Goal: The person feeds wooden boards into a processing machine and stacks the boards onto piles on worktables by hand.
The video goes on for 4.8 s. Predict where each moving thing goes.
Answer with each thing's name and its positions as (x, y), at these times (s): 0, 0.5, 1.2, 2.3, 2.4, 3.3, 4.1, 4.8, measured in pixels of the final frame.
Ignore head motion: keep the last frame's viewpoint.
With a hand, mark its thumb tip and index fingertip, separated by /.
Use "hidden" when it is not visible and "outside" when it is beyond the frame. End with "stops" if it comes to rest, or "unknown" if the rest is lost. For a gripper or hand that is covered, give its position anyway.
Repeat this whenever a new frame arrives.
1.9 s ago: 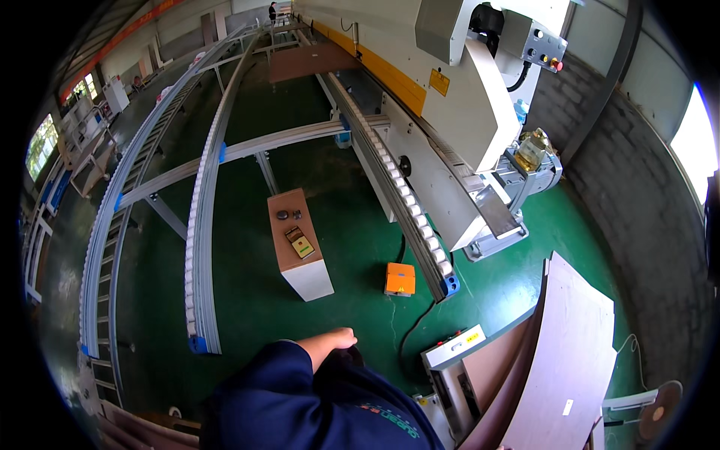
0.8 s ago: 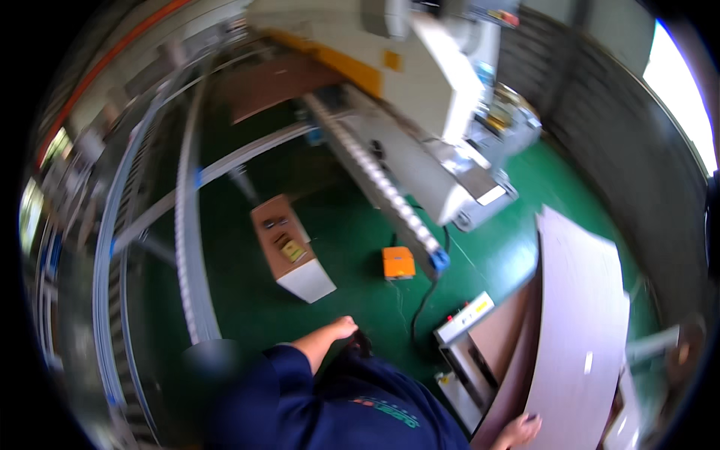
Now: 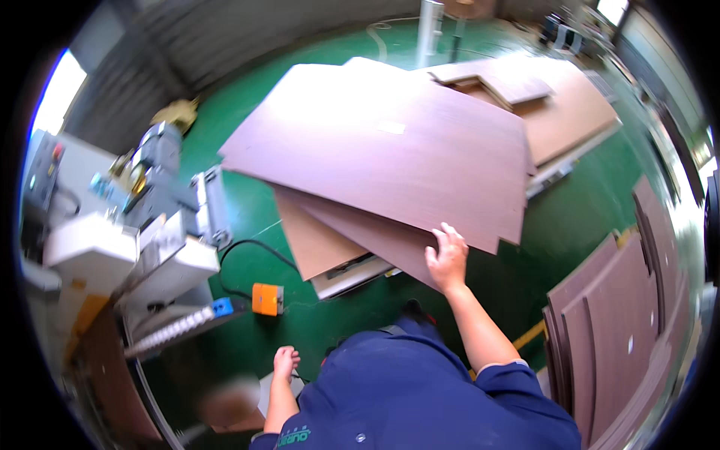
large brown wooden board: (107, 371) (107, 371) (141, 360) (182, 354) (188, 353) (241, 326) (306, 294) (348, 258)
left hand: (291, 348)/(294, 348) (300, 379)/(307, 381) (198, 438)/(207, 429) (265, 416)/(265, 406) (277, 414)/(278, 404) (179, 414)/(174, 419) (175, 375)/(188, 380) (189, 338)/(201, 347)
right hand: (432, 249)/(439, 231) (414, 237)/(415, 219) (272, 331)/(264, 324) (301, 380)/(296, 375) (308, 379)/(302, 374) (442, 298)/(438, 300) (505, 286)/(502, 296) (531, 281)/(526, 289)

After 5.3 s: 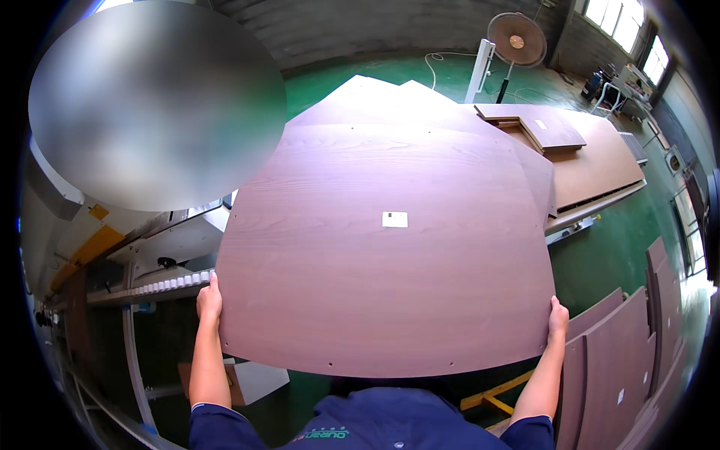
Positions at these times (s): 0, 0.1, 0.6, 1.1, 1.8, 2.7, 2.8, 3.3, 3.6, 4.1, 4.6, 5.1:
large brown wooden board: (391, 231) (400, 224) (432, 205) (447, 181) (430, 189) (345, 217) (319, 234) stops
large brown wooden board: hidden hidden hidden hidden (99, 327) (99, 327) (103, 332) (110, 345) (123, 336) (163, 320) (212, 307) (246, 289)
left hand: (213, 273)/(218, 289) (216, 269)/(220, 285) (243, 250)/(242, 267) (274, 195)/(268, 204) (402, 289)/(399, 279) (159, 393)/(172, 393) (156, 381)/(170, 383) (185, 381)/(189, 376) (209, 387)/(210, 379) (264, 394)/(269, 380) (236, 395)/(231, 388) (151, 355)/(155, 362)
right hand: (555, 297)/(550, 306) (559, 292)/(554, 302) (584, 278)/(576, 288) (558, 283)/(557, 291) (549, 282)/(553, 286) (396, 274)/(401, 256) (366, 290)/(366, 270) (317, 328)/(315, 313) (284, 348)/(283, 338) (276, 369)/(276, 364) (353, 358)/(349, 349) (436, 334)/(433, 332)

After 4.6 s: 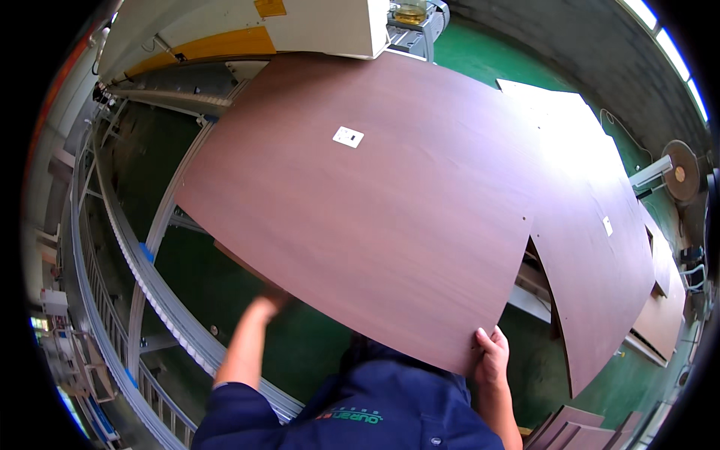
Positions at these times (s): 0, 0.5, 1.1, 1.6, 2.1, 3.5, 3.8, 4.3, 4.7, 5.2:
large brown wooden board: (360, 186) (517, 226) (610, 307) (624, 327) (635, 303) (641, 401) stops
pair of large brown boards: (576, 433) (576, 433) (576, 433) (576, 433) (576, 433) (576, 433) (576, 433) outside outside outside
left hand: (294, 283)/(290, 271) (219, 183)/(215, 193) (315, 167)/(302, 182) (394, 159)/(371, 167) (460, 123)/(434, 125) (608, 316)/(607, 315) (594, 403)/(587, 394) (585, 417)/(577, 407) (603, 389)/(596, 382) (605, 392)/(597, 386)
right hand: (479, 331)/(477, 320) (537, 351)/(535, 348) (549, 401)/(545, 400) (547, 431)/(544, 427) (578, 416)/(571, 416) (547, 423)/(548, 425) outside outside outside outside

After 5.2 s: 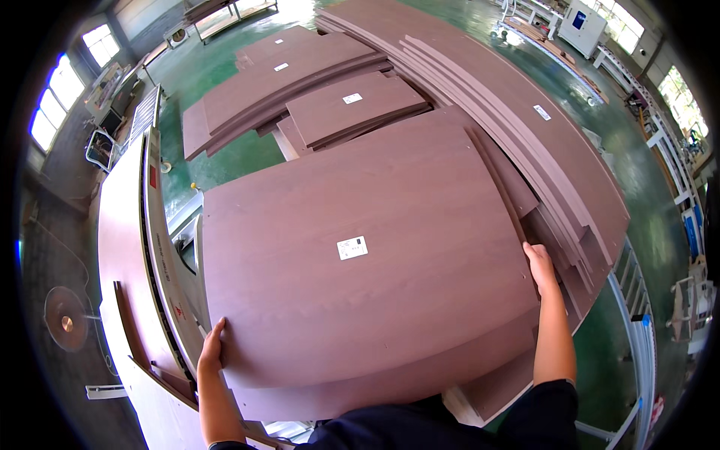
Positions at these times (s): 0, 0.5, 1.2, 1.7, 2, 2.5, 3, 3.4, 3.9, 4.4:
pair of large brown boards: (362, 261) (363, 261) (378, 274) (463, 249) (511, 231) (538, 189) (529, 201) (541, 165) stops
stack of small brown boards: hidden hidden hidden hidden hidden (406, 218) (406, 218) (406, 218) (411, 203) (409, 208)
left hand: (221, 320)/(232, 325) (215, 299)/(221, 308) (191, 307)/(200, 306) (263, 207)/(271, 219) (363, 132)/(351, 153) (452, 81)/(428, 82) (416, 88)/(395, 86) (338, 248)/(323, 248) (381, 249)/(345, 245) (379, 252)/(344, 249)
right hand: (528, 244)/(532, 255) (518, 240)/(519, 254) (552, 283)/(543, 298) (603, 327)/(587, 333) (621, 316)/(607, 323) (637, 269)/(627, 276) (644, 270)/(638, 275) (534, 297)/(540, 284) (527, 216)/(527, 215) (537, 198)/(540, 199)

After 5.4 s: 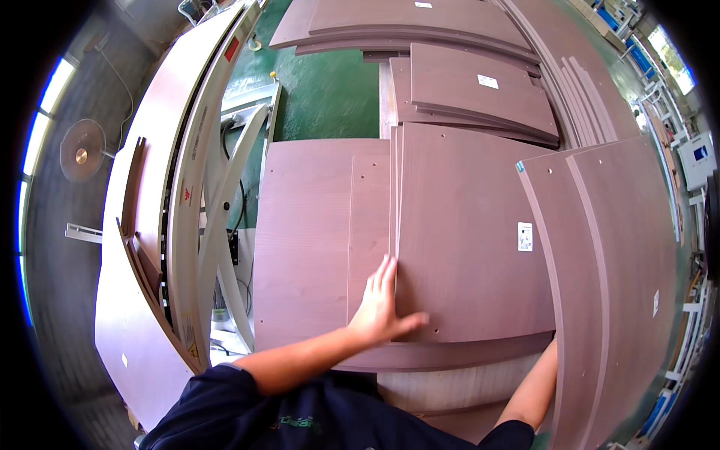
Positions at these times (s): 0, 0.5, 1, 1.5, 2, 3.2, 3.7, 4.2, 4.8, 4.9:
stack of small brown boards: (478, 234) (475, 235) (475, 231) (465, 232) (438, 293) (363, 345) (285, 298) (211, 201) (198, 187) (196, 185)
left hand: (423, 322)/(391, 264) (392, 340)/(410, 307) (385, 336)/(399, 300) (374, 335)/(375, 287) (307, 348)/(303, 308) (263, 322)/(269, 318) (188, 299)/(208, 301) (145, 230)/(164, 237) (142, 242)/(165, 250) (141, 242)/(163, 253)
right hand: (588, 317)/(588, 317) (583, 327)/(583, 327) (583, 331)/(584, 330) (573, 340)/(573, 339) (507, 408)/(508, 401) (494, 411)/(480, 392) (468, 361)/(451, 336) (324, 169)/(325, 177) (258, 95)/(270, 109) (251, 96)/(265, 109)

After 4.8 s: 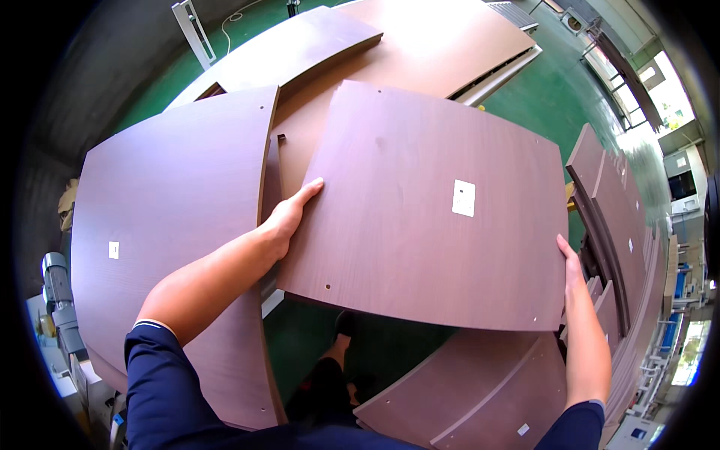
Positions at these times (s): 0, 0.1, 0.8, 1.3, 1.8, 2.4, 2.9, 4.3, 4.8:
stack of small brown boards: (433, 202) (430, 195) (413, 166) (411, 153) (412, 138) (412, 148) (412, 154) (413, 107) (421, 89)
left hand: (322, 182)/(326, 207) (322, 182)/(321, 208) (333, 199)/(304, 201) (427, 237)/(434, 200) (443, 205)/(451, 174) (467, 286)/(471, 249) (461, 223)/(470, 222) (396, 169)/(349, 163) (434, 136)/(383, 131)
right hand: (561, 234)/(544, 237) (553, 218)/(537, 225) (536, 159)/(531, 166) (526, 135)/(525, 142) (520, 115)/(519, 124) (519, 112)/(519, 125) (520, 110)/(519, 125) (506, 128)/(503, 142) (491, 125)/(494, 132)

